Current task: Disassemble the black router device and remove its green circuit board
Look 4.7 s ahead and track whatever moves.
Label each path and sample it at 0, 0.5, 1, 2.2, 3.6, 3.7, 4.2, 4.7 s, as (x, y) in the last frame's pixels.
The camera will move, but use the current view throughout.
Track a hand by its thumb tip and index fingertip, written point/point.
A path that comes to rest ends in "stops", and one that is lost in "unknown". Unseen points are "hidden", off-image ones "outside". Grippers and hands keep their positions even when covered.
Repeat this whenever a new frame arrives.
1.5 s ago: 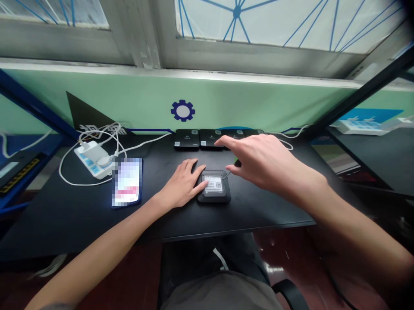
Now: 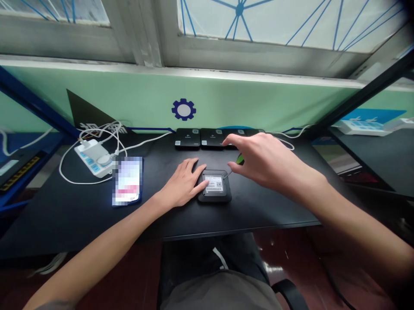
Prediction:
right hand: (233, 159)/(226, 145) (236, 149)/(230, 138) (228, 152)/(238, 154) (234, 156)/(224, 137) (234, 159)/(222, 144) (234, 158)/(221, 143) (232, 158)/(221, 144) (233, 157)/(225, 149)

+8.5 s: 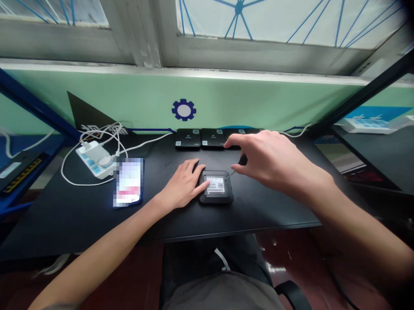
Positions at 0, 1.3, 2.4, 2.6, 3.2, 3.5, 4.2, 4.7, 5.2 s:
right hand: (235, 162)/(229, 148) (233, 157)/(237, 150) (229, 149)/(235, 140) (238, 147)/(232, 127) (231, 149)/(230, 138) (235, 152)/(228, 136) (239, 156)/(226, 123) (232, 154)/(228, 146) (237, 164)/(213, 140)

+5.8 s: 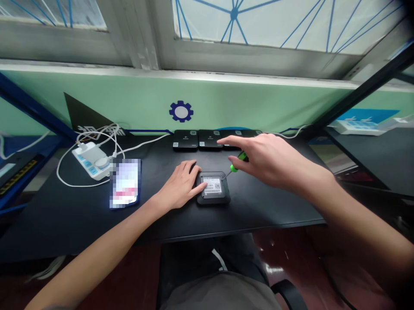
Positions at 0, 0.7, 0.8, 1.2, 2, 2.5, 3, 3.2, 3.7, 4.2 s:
green and black screwdriver: (240, 160) (239, 162) (238, 160) (240, 161) (241, 162) (241, 163) (237, 162) (239, 159) (231, 159) hidden
left hand: (207, 184)/(202, 173) (207, 184)/(202, 173) (207, 184)/(202, 174) (206, 184)/(202, 173) (207, 184)/(202, 173) (207, 184)/(202, 174) (207, 184)/(201, 173) (207, 184)/(202, 173) (213, 200)/(216, 173) (210, 207)/(216, 171)
right hand: (233, 156)/(221, 141) (236, 162)/(220, 144) (239, 164)/(221, 146) (229, 159)/(231, 153) (233, 161)/(230, 154) (230, 159)/(233, 154) (234, 167)/(222, 156) (224, 162)/(224, 151) (233, 156)/(227, 155) (228, 154)/(218, 149)

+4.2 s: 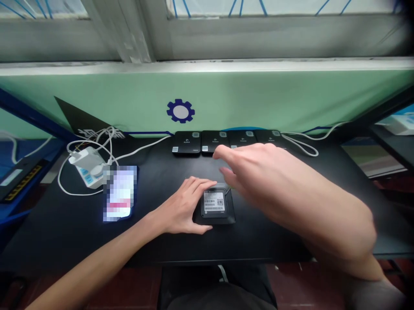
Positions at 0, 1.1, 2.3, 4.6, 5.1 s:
green and black screwdriver: hidden (231, 164) (230, 167) hidden (222, 146)
left hand: (210, 227)/(218, 185) (207, 213)/(212, 175) (208, 214)/(212, 173) (199, 180)/(198, 178) (197, 178)/(196, 178)
right hand: (231, 174)/(219, 164) (223, 164)/(221, 162) (225, 166)/(214, 162) unknown

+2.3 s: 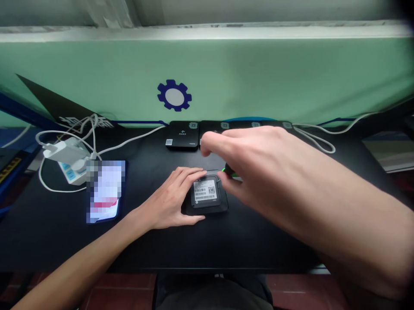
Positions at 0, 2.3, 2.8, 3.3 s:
green and black screwdriver: (230, 171) hidden (219, 144) (248, 127)
left hand: (204, 217)/(209, 172) (193, 180)/(192, 177) (191, 178)/(190, 178) (189, 185)/(192, 183)

